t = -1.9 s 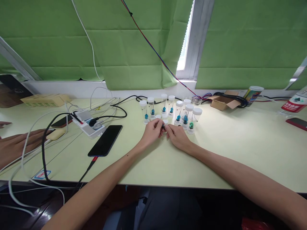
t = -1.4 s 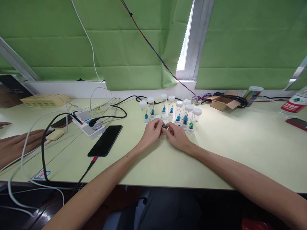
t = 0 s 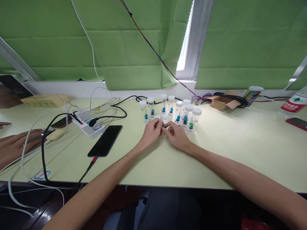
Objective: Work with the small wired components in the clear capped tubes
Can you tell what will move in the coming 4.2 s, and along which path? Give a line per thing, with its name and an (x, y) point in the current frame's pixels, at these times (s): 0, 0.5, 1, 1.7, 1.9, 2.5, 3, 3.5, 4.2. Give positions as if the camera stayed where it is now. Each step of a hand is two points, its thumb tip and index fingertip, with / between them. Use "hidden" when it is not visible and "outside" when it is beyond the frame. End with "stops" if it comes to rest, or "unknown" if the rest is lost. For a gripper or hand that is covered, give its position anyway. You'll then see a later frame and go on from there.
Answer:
black wired component: (164, 127) (163, 127) (164, 127) (164, 127) (164, 127) (164, 127) (164, 128) (162, 127) (157, 126)
right hand: (163, 129)/(164, 130) (165, 127)/(167, 136) (163, 131)/(165, 128) (163, 131)/(164, 129) (163, 131)/(165, 130) (164, 130)/(166, 134) (164, 130)/(165, 133) (165, 129)/(165, 133) (193, 95)/(191, 95)

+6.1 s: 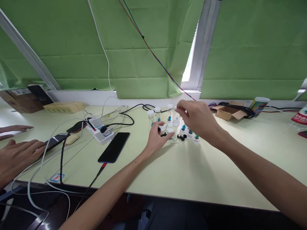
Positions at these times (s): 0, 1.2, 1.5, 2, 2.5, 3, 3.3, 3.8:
black wired component: (164, 135) (166, 126) (167, 123) (178, 119) (171, 124) (166, 129) stops
clear plastic tube: (177, 118) (168, 132) (168, 132) (169, 131) (168, 130) stops
left hand: (173, 133)/(165, 126) (174, 140)/(168, 142) (173, 137)/(167, 139) (172, 133)/(166, 137) stops
right hand: (178, 108)/(178, 113) (167, 124)/(168, 129) (171, 114)/(174, 120) (182, 102)/(186, 111) (177, 111)/(181, 117) (168, 117)/(174, 119) stops

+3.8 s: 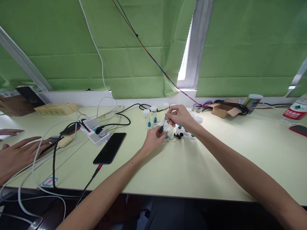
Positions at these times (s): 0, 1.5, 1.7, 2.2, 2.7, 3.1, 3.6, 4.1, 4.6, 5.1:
black wired component: (161, 130) (162, 133) (161, 134) (161, 136) (162, 139) (163, 140) (163, 140) (160, 136) (152, 129) (152, 129)
clear plastic tube: (162, 128) (165, 130) (164, 130) (164, 132) (166, 135) (166, 137) (166, 137) (163, 131) (153, 125) (153, 126)
left hand: (167, 132)/(160, 136) (170, 135)/(165, 139) (170, 134)/(166, 139) (170, 137)/(166, 140) (169, 140)/(163, 143) (169, 142)/(163, 143) (167, 142)/(162, 144) (167, 136)/(161, 140) (162, 126)/(158, 131) (162, 126)/(158, 131)
right hand: (165, 117)/(169, 118) (167, 120)/(172, 120) (167, 122)/(172, 122) (167, 126)/(173, 125) (173, 133)/(176, 130) (173, 137)/(179, 132) (172, 138)/(179, 133) (168, 128)/(173, 127) (166, 134)/(165, 135) (172, 134)/(168, 134)

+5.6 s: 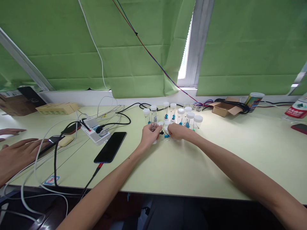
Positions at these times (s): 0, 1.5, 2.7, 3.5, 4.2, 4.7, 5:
black wired component: (153, 128) (155, 130) (159, 133) (155, 130) stops
clear plastic tube: (154, 125) (158, 126) (163, 129) (158, 127) stops
white tube cap: hidden (167, 127) (167, 127) (167, 127) (166, 127) (164, 118) (165, 115)
left hand: (162, 126)/(159, 131) (163, 129)/(159, 134) (164, 133)/(159, 136) (163, 129)/(158, 133) stops
right hand: (174, 136)/(172, 136) (172, 118)/(172, 120) (176, 125)/(173, 126) (169, 119)/(167, 120) (169, 131)/(166, 131) (165, 118)/(162, 117) (165, 113)/(163, 115)

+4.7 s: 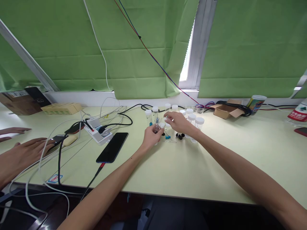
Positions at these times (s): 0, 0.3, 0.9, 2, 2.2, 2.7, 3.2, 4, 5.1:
black wired component: (155, 130) (157, 131) (159, 133) (160, 134) stops
clear plastic tube: (158, 127) (160, 128) (161, 129) (162, 130) stops
white tube cap: (166, 119) (167, 116) (164, 121) (166, 123) (166, 123) (166, 124) stops
left hand: (164, 128)/(161, 132) (165, 130)/(161, 134) (166, 133)/(161, 137) (168, 135)/(161, 137) (168, 135)/(161, 137) (167, 135)/(161, 137) (167, 136)/(162, 138) stops
right hand: (167, 120)/(164, 118) (167, 114)/(165, 116) (161, 121)/(168, 125) (162, 123)/(167, 127) (162, 122)/(166, 127) (163, 121)/(165, 126) (162, 125)/(168, 128) (165, 126)/(167, 128) (163, 125)/(165, 127)

